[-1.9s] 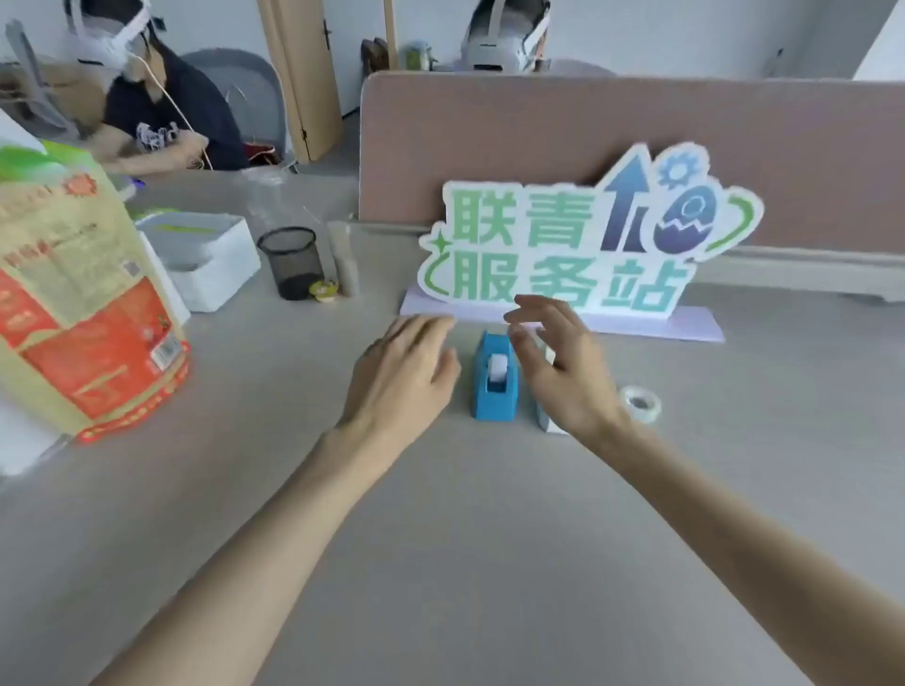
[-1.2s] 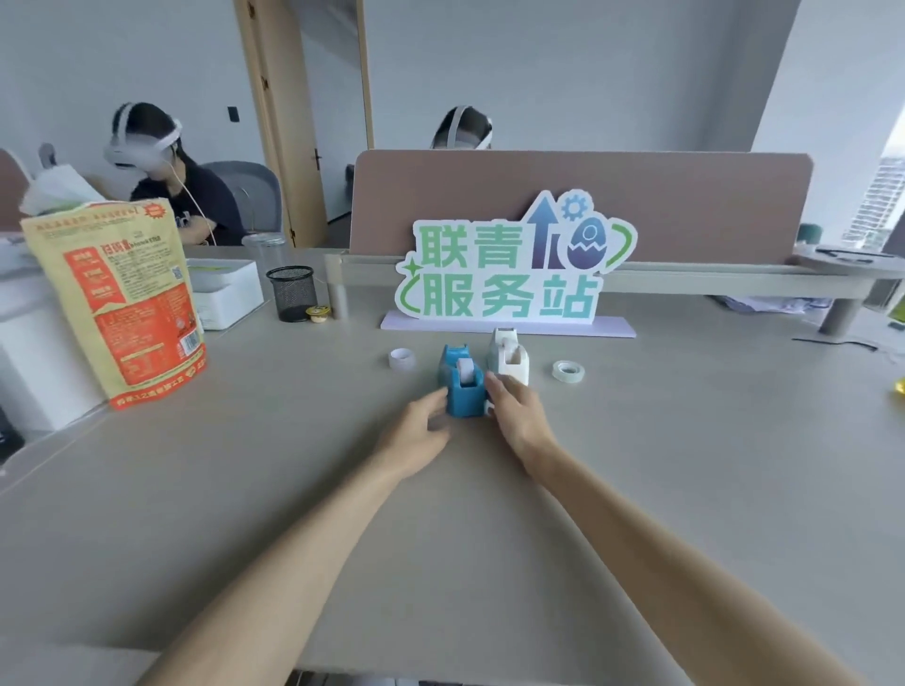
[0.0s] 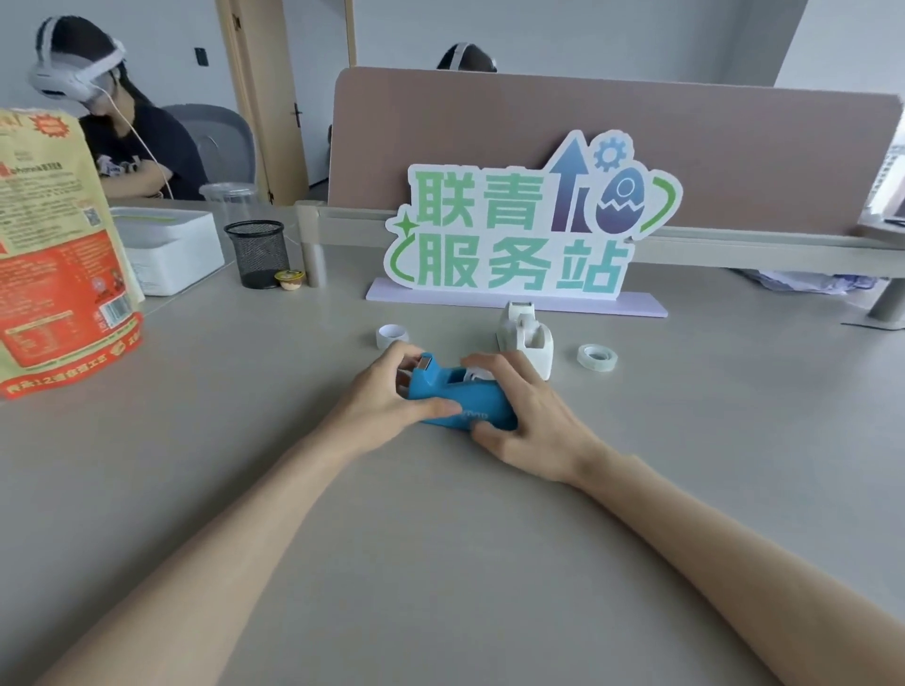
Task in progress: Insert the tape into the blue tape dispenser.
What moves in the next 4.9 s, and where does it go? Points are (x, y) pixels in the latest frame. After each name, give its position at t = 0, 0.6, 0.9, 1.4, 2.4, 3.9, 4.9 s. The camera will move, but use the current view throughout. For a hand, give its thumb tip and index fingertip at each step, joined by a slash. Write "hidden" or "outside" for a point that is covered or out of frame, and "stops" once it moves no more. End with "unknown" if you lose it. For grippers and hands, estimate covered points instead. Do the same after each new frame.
wide clear tape roll: (392, 337) (392, 337) (392, 337) (392, 337) (392, 337) (394, 341) (462, 360)
wide empty tape core: (478, 375) (486, 372) (483, 372) (506, 353) (484, 399) (456, 448) (456, 448)
white plastic tape spindle: hidden hidden hidden (506, 355) (479, 418) (475, 395) (483, 380)
left hand: (461, 404)/(436, 362) (460, 408)/(444, 359) (445, 411)/(439, 362) (446, 405)/(433, 358) (487, 429)/(459, 410) (383, 350)/(385, 335) (451, 374)/(460, 377)
right hand: (477, 422)/(461, 361) (483, 386)/(472, 368) (490, 372)/(478, 371) (520, 341)/(507, 341) (487, 405)/(500, 399) (485, 394)/(480, 379) (490, 384)/(499, 377)

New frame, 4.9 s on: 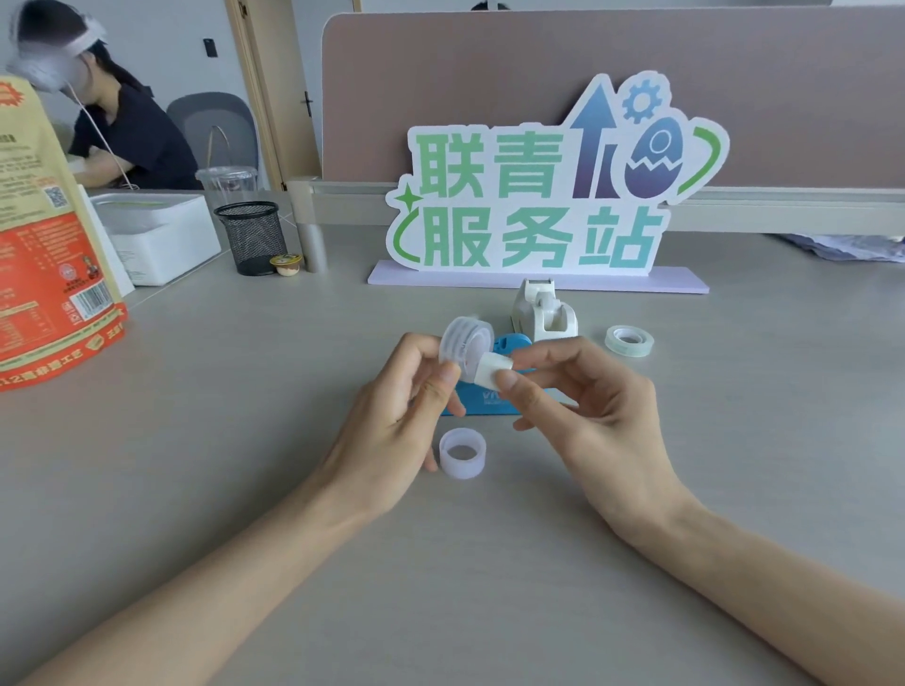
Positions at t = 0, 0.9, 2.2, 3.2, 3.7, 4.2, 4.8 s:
wide clear tape roll: (465, 347) (493, 359) (491, 383) (505, 385) (507, 396) (491, 355) (501, 333)
white plastic tape spindle: (492, 371) (494, 360) (492, 384) (506, 386) (508, 397) (492, 356) (505, 338)
left hand: (453, 365)/(465, 368) (481, 391)/(478, 376) (479, 383)/(466, 370) (455, 383)/(458, 394) (482, 391)/(479, 397) (454, 349)/(449, 365) (458, 331)/(448, 349)
right hand: (501, 376)/(511, 367) (526, 362)/(504, 355) (497, 405)/(484, 366) (510, 402)/(490, 359) (498, 411)/(486, 367) (487, 364)/(488, 327) (502, 335)/(496, 310)

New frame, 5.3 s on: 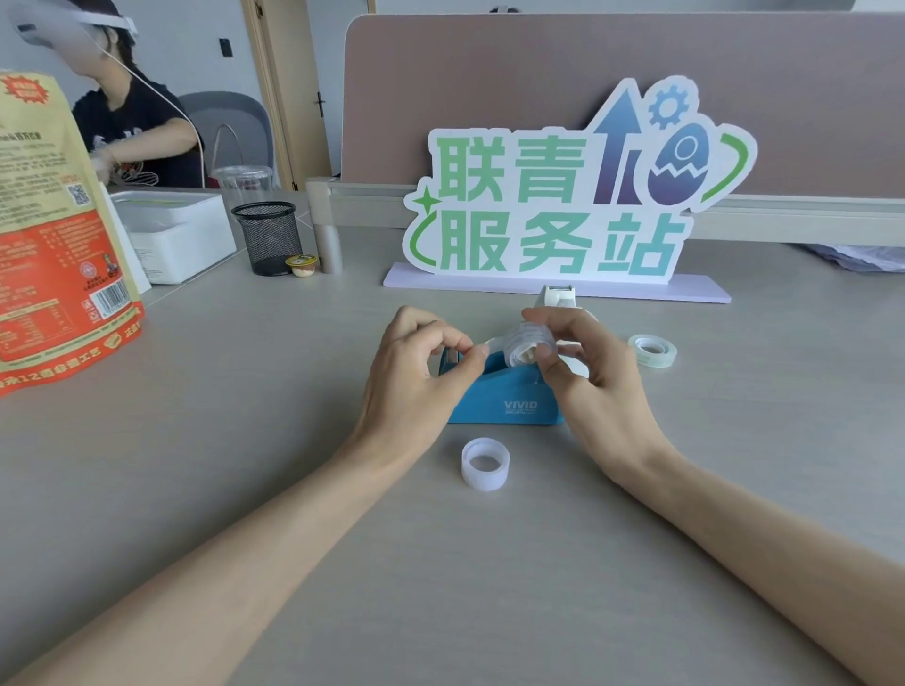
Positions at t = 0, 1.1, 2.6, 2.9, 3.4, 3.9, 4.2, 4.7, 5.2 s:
blue tape dispenser: (501, 395) (501, 395) (494, 394) (494, 395) (493, 393) (496, 391) (490, 384) (488, 392) (487, 375)
wide clear tape roll: (527, 345) (524, 354) (517, 352) (517, 353) (517, 353) (517, 353) (516, 351) (498, 360) (489, 353)
left hand: (480, 350)/(473, 363) (482, 355)/(477, 367) (407, 339)/(403, 351) (406, 348)/(403, 358) (421, 366)/(416, 383) (429, 380)/(423, 370) (419, 363)/(419, 361) (444, 365)/(434, 387) (478, 384)/(467, 347)
right hand: (541, 348)/(519, 318) (547, 354)/(514, 342) (539, 365)/(517, 325) (537, 363)/(515, 328) (537, 361)/(516, 329) (523, 372)/(513, 325) (495, 386)/(526, 316) (497, 375)/(485, 357) (491, 391)/(489, 333)

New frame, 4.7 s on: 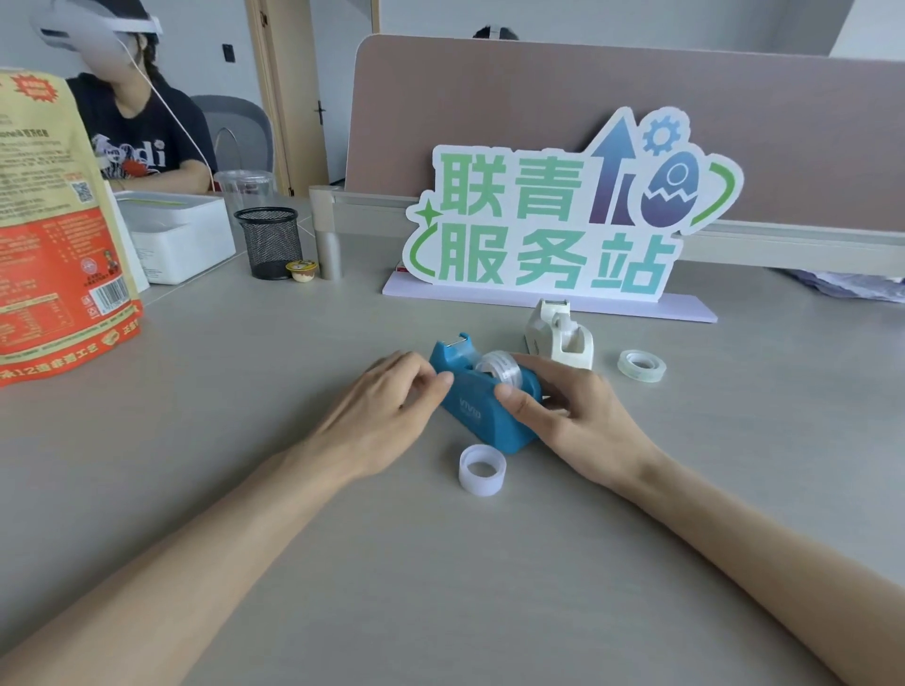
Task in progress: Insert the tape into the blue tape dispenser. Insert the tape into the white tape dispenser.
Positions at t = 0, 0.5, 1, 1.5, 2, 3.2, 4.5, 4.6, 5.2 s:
blue tape dispenser: (486, 400) (485, 384) (480, 343) (487, 347) stops
white tape dispenser: (560, 337) (560, 337) (560, 337) (560, 337) (560, 337) (572, 385) (603, 467) (604, 466) (587, 442)
wide clear tape roll: (498, 369) (488, 362) (481, 323) stops
wide empty tape core: (482, 470) (482, 470) (482, 470) (482, 470) (416, 364) (432, 345) stops
narrow empty tape core: (564, 328) (564, 328) (564, 328) (564, 328) (564, 328) (584, 362) (611, 425) stops
left hand: (444, 373)/(433, 394) (477, 392)/(465, 356) (461, 349)/(447, 368) (506, 478)/(500, 431) (431, 375)/(422, 360) (457, 414)/(484, 397) (552, 446)/(549, 404) (552, 447)/(549, 403) (547, 422)/(541, 392)
right hand: (496, 383)/(484, 366) (489, 399)/(488, 343) (482, 358)/(499, 337) (510, 400)/(505, 343) (524, 427)/(514, 421) (568, 397)/(587, 322) (635, 422)/(602, 415) (635, 423)/(601, 419) (638, 412)/(608, 404)

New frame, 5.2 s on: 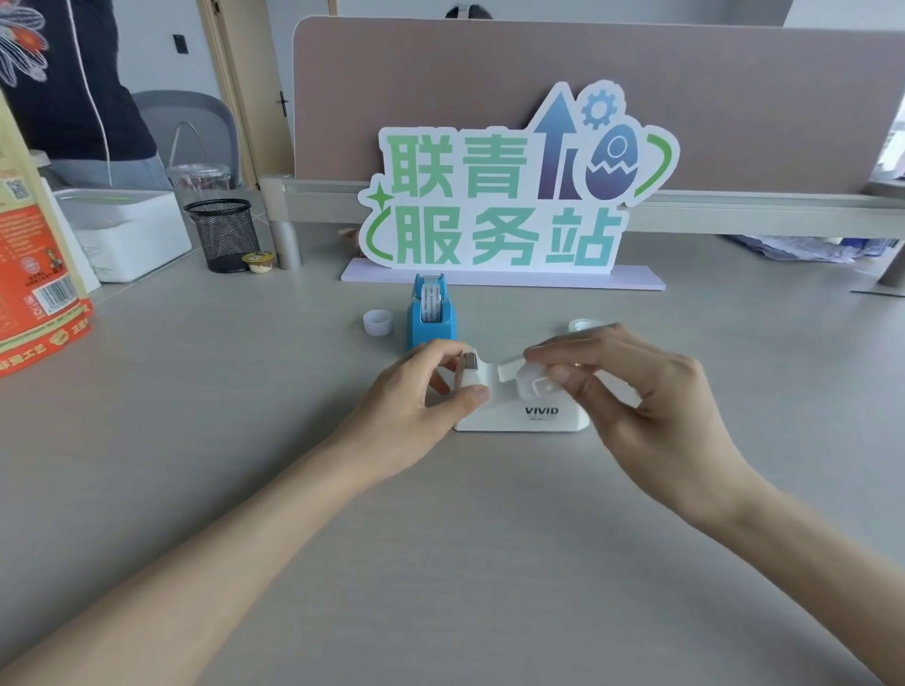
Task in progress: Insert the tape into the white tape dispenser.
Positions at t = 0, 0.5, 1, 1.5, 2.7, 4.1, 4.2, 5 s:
narrow greenish tape roll: (585, 327) (585, 327) (585, 327) (585, 327) (585, 327) (540, 377) stops
narrow empty tape core: (537, 383) (508, 417) (510, 431) (505, 425) (561, 441) stops
white plastic tape spindle: (540, 385) (509, 417) (502, 430) (503, 426) (504, 424) (515, 375) stops
left hand: (487, 386)/(481, 359) (493, 404)/(489, 380) (511, 435)/(500, 413) (503, 429)/(501, 405) (490, 425)/(502, 414) (512, 396)/(527, 358) stops
right hand: (560, 367)/(533, 361) (526, 405)/(524, 385) (518, 419)/(524, 396) (519, 421)/(522, 396) (593, 369)/(591, 324) (535, 393)/(534, 356) (538, 402)/(532, 356) (541, 394)/(522, 343)

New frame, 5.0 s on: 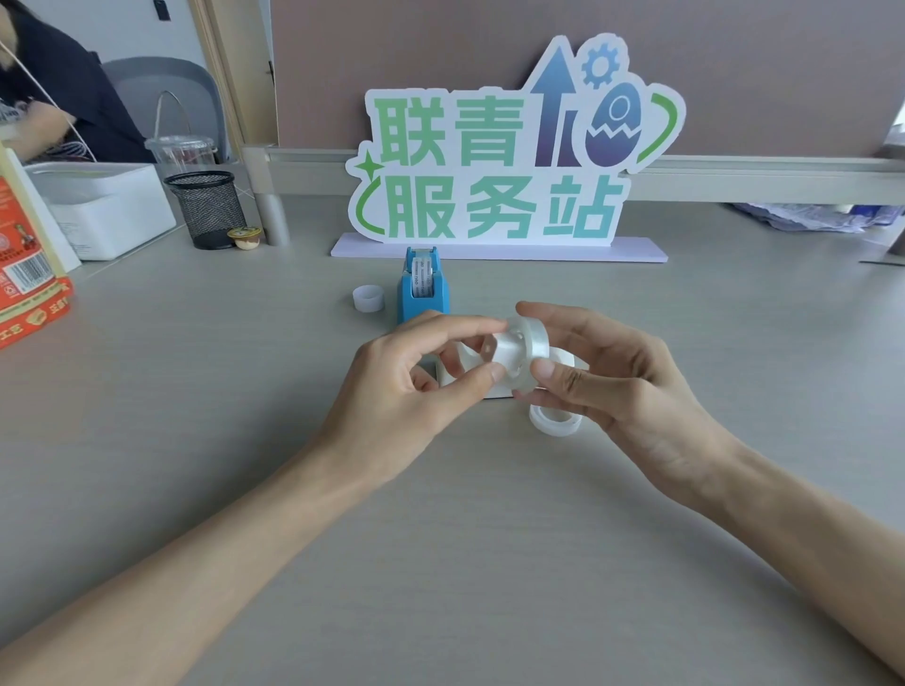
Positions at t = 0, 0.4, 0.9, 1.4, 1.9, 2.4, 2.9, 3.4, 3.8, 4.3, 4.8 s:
narrow greenish tape roll: (529, 352) (528, 355) (525, 358) (517, 365) (518, 351) (519, 350) (514, 356) stops
left hand: (499, 369)/(514, 329) (498, 371)/(512, 332) (497, 379)/(509, 340) (495, 385)/(507, 346) (503, 366)/(505, 335) (509, 354)/(498, 318) (503, 366)/(493, 361) (503, 365)/(494, 362) (503, 366)/(492, 366) (506, 360)/(488, 359) (491, 361)/(484, 330)
right hand: (535, 369)/(515, 317) (540, 371)/(513, 322) (535, 379)/(513, 328) (526, 388)/(509, 332) (531, 368)/(517, 305) (527, 369)/(516, 328) (520, 371)/(517, 344) (520, 371)/(519, 346) (521, 371)/(516, 344) (525, 369)/(519, 346) (523, 350)/(502, 349)

